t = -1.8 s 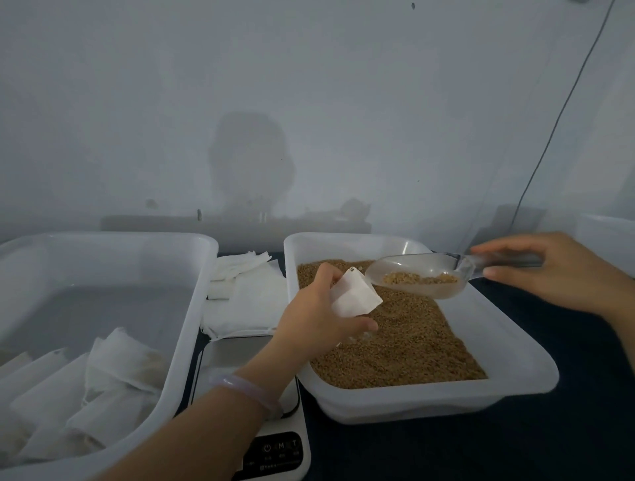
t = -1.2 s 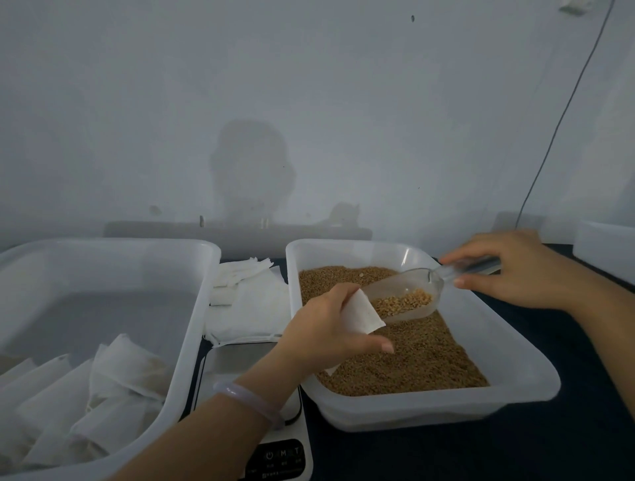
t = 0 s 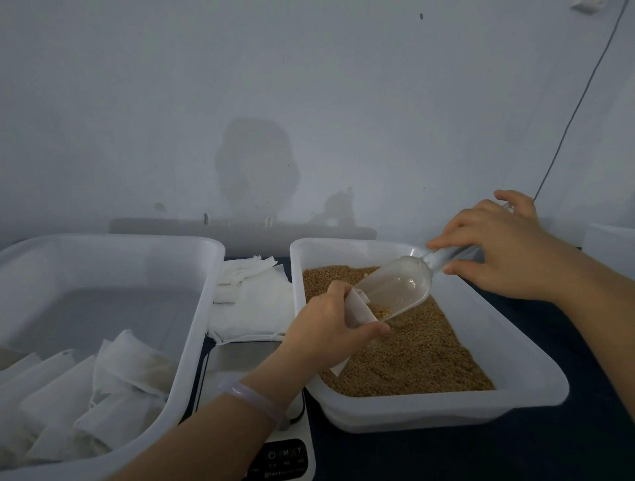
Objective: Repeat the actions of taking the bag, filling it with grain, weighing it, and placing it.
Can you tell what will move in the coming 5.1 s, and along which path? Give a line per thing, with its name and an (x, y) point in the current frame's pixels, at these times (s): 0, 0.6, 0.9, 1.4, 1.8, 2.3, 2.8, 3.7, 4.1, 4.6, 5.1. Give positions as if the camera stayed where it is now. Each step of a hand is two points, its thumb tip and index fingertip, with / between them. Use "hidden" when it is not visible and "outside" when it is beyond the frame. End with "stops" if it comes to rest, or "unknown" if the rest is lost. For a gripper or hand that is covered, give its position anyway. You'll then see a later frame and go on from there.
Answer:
clear plastic scoop: (402, 283) (404, 300) (413, 298) (378, 351) (350, 351) (350, 351) (375, 348) (433, 301) (424, 268) (418, 263) (417, 266)
white drawstring filter bag: (356, 315) (350, 306) (346, 302) (334, 299) (280, 290) (287, 266) (284, 267) (343, 284) (345, 290) stops
left hand: (391, 324)/(357, 288) (378, 320)/(357, 280) (348, 293)/(355, 283) (326, 265)/(348, 275) (292, 254)/(297, 259) (312, 316)/(310, 291) (302, 307)/(308, 296) (354, 311)/(339, 275) (362, 315)/(343, 279) (362, 312)/(342, 281) (359, 304)/(341, 284)
right hand: (436, 261)/(419, 241) (440, 306)/(429, 285) (451, 310)/(444, 293) (383, 339)/(381, 311) (283, 291)/(280, 281) (287, 275)/(286, 281) (406, 366)/(407, 356) (474, 313)/(458, 294) (467, 262)/(450, 240) (452, 240)/(436, 222) (460, 267)/(450, 245)

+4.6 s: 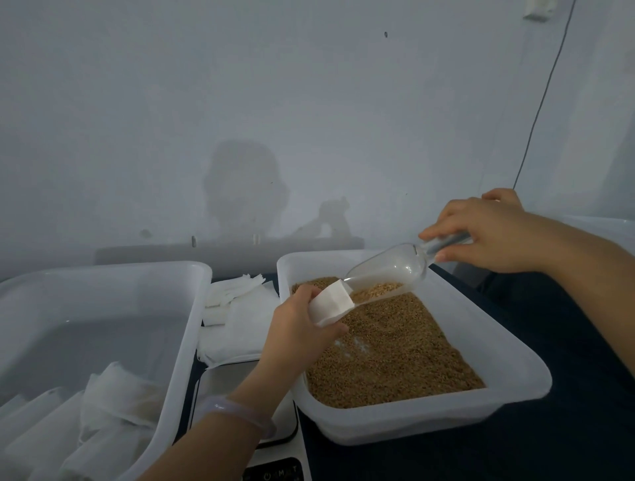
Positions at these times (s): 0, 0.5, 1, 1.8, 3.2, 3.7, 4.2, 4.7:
clear plastic scoop: (395, 271) (394, 274) (382, 349) (418, 371) stops
white drawstring filter bag: (330, 304) (325, 302) (281, 285) (234, 354) (235, 376) (236, 376) (236, 372) (154, 292)
left hand: (349, 323)/(327, 294) (344, 315)/(326, 297) (288, 261)/(314, 276) (240, 364)/(222, 361) (246, 350)/(240, 338) (243, 349)/(239, 343) (231, 359)/(232, 349) (161, 288)/(158, 292)
right hand: (427, 246)/(411, 230) (436, 272)/(424, 251) (415, 364)/(410, 348) (236, 359)/(258, 351) (242, 359)/(233, 329) (237, 363)/(232, 336) (240, 361)/(243, 356) (238, 319)/(241, 315)

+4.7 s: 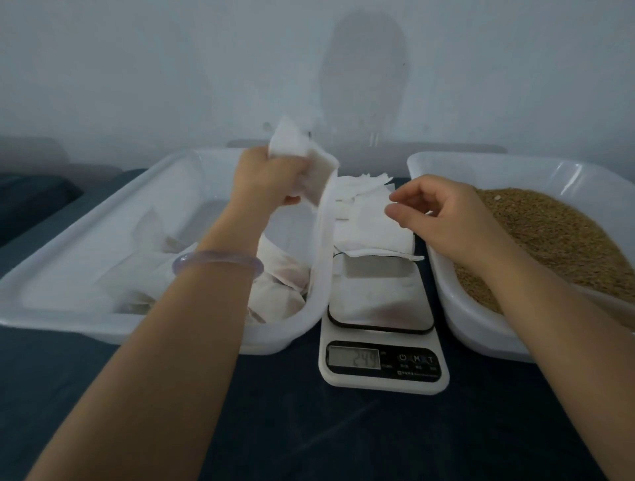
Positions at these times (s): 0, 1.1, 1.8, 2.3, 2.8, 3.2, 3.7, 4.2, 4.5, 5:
white drawstring filter bag: (304, 163) (251, 254) stops
white drawstring filter bag: hidden (366, 216) (381, 189) (348, 190) (361, 193) (381, 210) (380, 214) (391, 206) (395, 209) (403, 229)
left hand: (305, 164)/(304, 166) (337, 197)/(342, 185) (361, 186)/(350, 176) (319, 178)/(299, 129) (332, 213)/(355, 177) (383, 179)/(391, 186) (390, 200)/(383, 200) (423, 230)/(406, 187) (408, 250)/(414, 207) (418, 224)/(415, 243)
right hand: (385, 205)/(390, 200) (381, 241)/(376, 232) (419, 179)/(427, 148) (374, 197)/(376, 182) (390, 233)/(376, 175) (404, 195)/(404, 197) (389, 204)/(398, 199) (413, 213)/(390, 191) (418, 231)/(439, 223) (407, 217)/(425, 220)

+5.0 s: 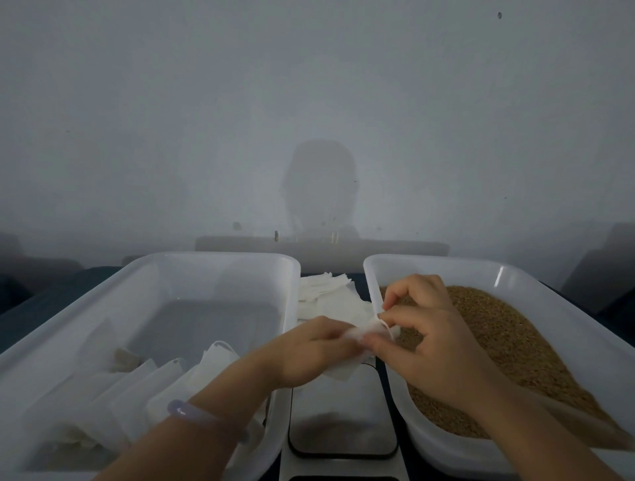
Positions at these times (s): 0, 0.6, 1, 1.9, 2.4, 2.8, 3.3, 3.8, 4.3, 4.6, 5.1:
clear plastic scoop: (551, 412) (551, 412) (551, 412) (478, 381) (438, 342) (456, 373) (485, 409) (540, 344) (555, 333) (545, 318) (532, 306)
white drawstring filter bag: (357, 346) (360, 357) (356, 359) (341, 339) (332, 336) (330, 335) (334, 336) (427, 326) (447, 339) (458, 340) (459, 340)
left hand: (369, 343)/(369, 359) (368, 361)/(349, 369) (371, 391)/(377, 336) (365, 365)/(358, 345) (356, 353)/(349, 339) (357, 353)/(352, 337) (362, 358)/(346, 337) (451, 351)/(432, 314) (479, 364)/(447, 323) (503, 356)/(459, 329) (509, 349)/(460, 329)
right hand: (358, 339)/(375, 339) (364, 356)/(359, 361) (368, 364)/(357, 376) (518, 408)/(511, 391) (458, 357)/(452, 339) (490, 383)/(478, 366) (514, 410)/(492, 392) (575, 353)/(549, 325) (583, 319)/(558, 297) (569, 294)/(548, 277) (564, 272)/(526, 259)

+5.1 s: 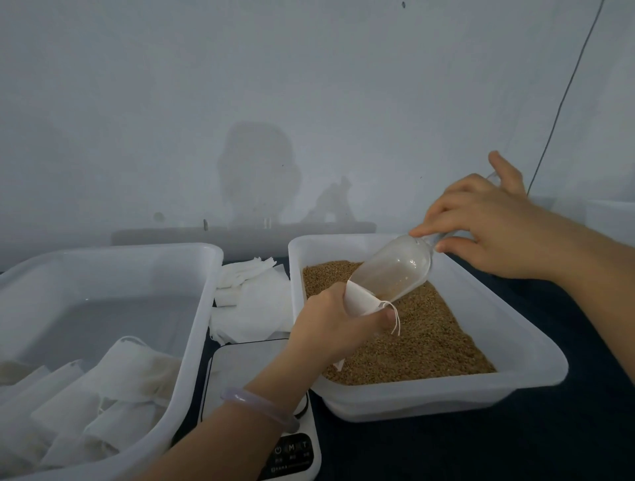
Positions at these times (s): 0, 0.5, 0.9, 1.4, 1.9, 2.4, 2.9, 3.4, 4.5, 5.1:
clear plastic scoop: (397, 268) (385, 253) (369, 346) (392, 340) (394, 265) (381, 259) (411, 310) (398, 347) (419, 306) (423, 319)
white drawstring filter bag: (359, 305) (337, 291) (325, 297) (329, 298) (340, 306) stops
left hand: (393, 307)/(361, 295) (363, 285)/(335, 283) (342, 283)/(327, 293) (348, 285)/(329, 295) (368, 302)/(334, 301) (367, 302)/(335, 304) (352, 304)/(329, 301) (357, 301)/(331, 299) stops
right hand: (431, 238)/(404, 228) (432, 239)/(414, 218) (398, 336)/(383, 330) (425, 340)/(406, 325) (440, 253)/(419, 236) (420, 235)/(395, 217) (445, 308)/(430, 291) (431, 347)/(414, 333) (457, 293)/(445, 278) (462, 316)/(446, 299)

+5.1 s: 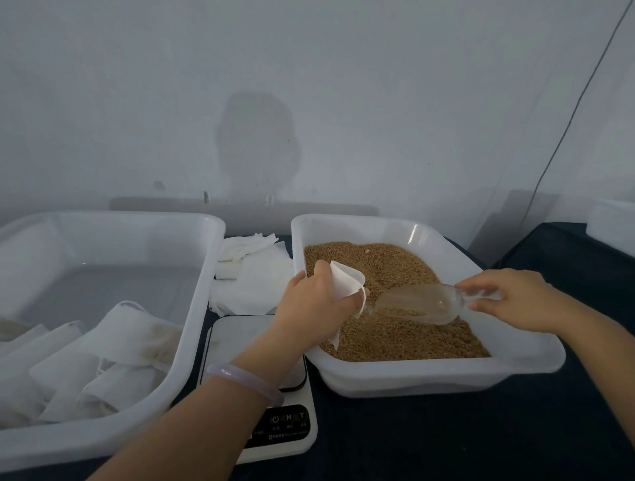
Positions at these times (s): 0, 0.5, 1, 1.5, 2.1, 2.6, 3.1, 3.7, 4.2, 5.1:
clear plastic scoop: (425, 303) (411, 253) (400, 248) (412, 308) (419, 342) stops
white drawstring filter bag: (345, 284) (347, 286) (347, 288) (341, 290) (277, 271) (253, 319) (254, 326) (253, 316) stops
left hand: (363, 283)/(336, 280) (370, 288)/(336, 279) (371, 288)/(339, 277) (343, 283)/(337, 285) (289, 231)/(308, 238) (250, 317)/(231, 314) (252, 326)/(231, 324) (260, 320)/(260, 284) (259, 322)/(260, 284) (260, 327)/(260, 282)
right hand: (464, 301)/(449, 284) (453, 244)/(433, 227) (443, 231)/(424, 214) (437, 319)/(428, 308) (268, 277)/(262, 263) (255, 326)/(280, 325) (249, 331)/(269, 326) (251, 327)/(252, 289) (252, 324)/(253, 287) (239, 299)/(247, 297)

